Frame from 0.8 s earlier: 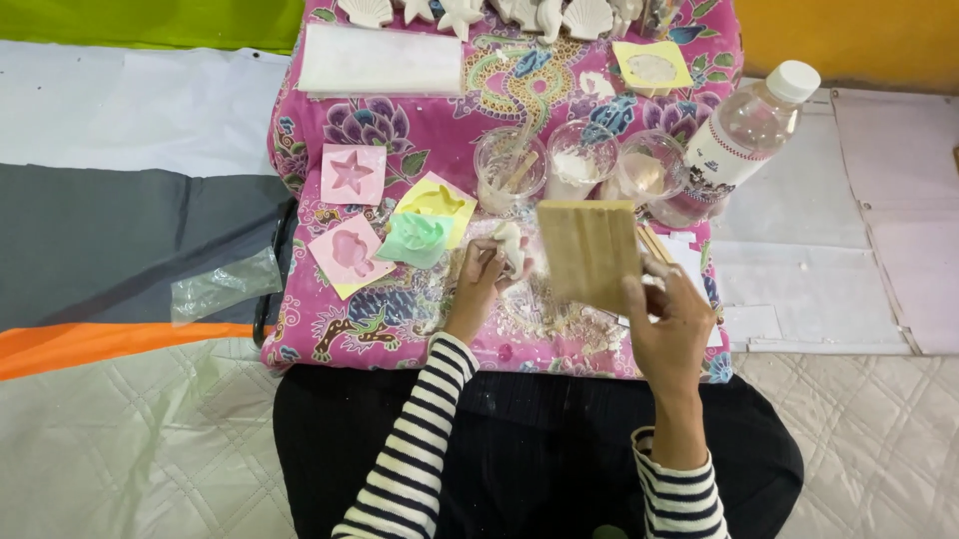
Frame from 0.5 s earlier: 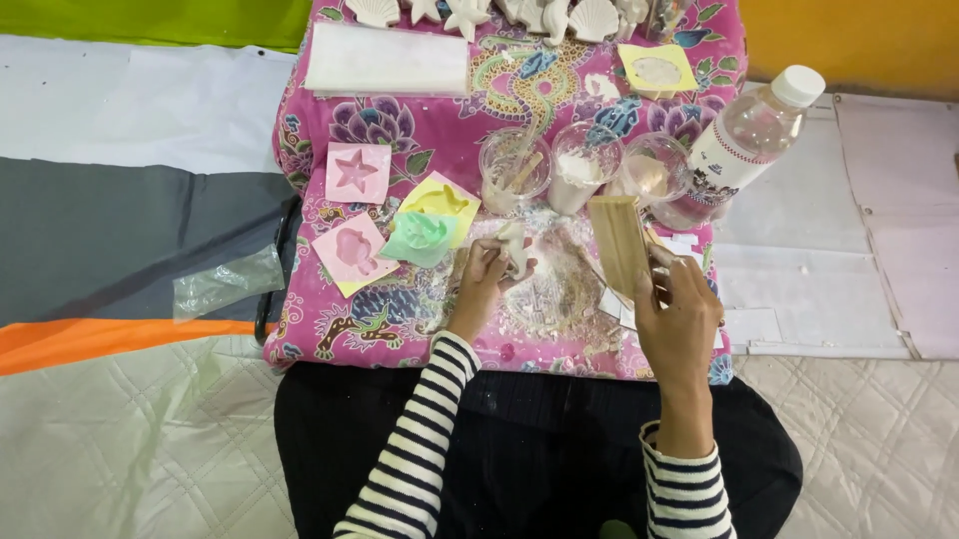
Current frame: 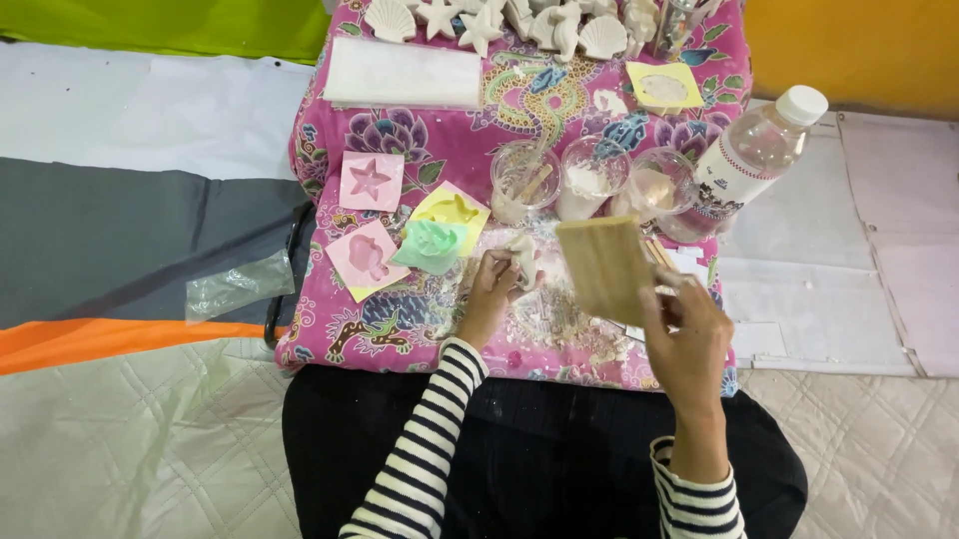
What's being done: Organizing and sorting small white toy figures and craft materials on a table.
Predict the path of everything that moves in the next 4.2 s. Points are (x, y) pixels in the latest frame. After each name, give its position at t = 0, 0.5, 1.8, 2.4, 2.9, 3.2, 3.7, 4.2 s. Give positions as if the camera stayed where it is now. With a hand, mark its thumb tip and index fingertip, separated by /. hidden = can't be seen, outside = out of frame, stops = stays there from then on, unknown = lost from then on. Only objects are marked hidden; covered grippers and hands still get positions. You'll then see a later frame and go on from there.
wooden popsicle-stick panel: (607, 269) (555, 288) (576, 281) (609, 271) (594, 266) (596, 288) (610, 255) (580, 281)
left hand: (515, 266)/(513, 258) (517, 267)/(515, 261) (513, 264)/(512, 255) (505, 260)/(520, 249) (507, 262)/(531, 260) (495, 257)/(521, 252) (502, 258)/(532, 263) (496, 262)/(520, 259)
right hand: (646, 290)/(655, 267) (605, 301)/(617, 280) (630, 297)/(643, 282) (662, 297)/(674, 278) (644, 288)/(658, 269) (667, 291)/(679, 271) (641, 276)/(651, 258) (638, 293)/(652, 269)

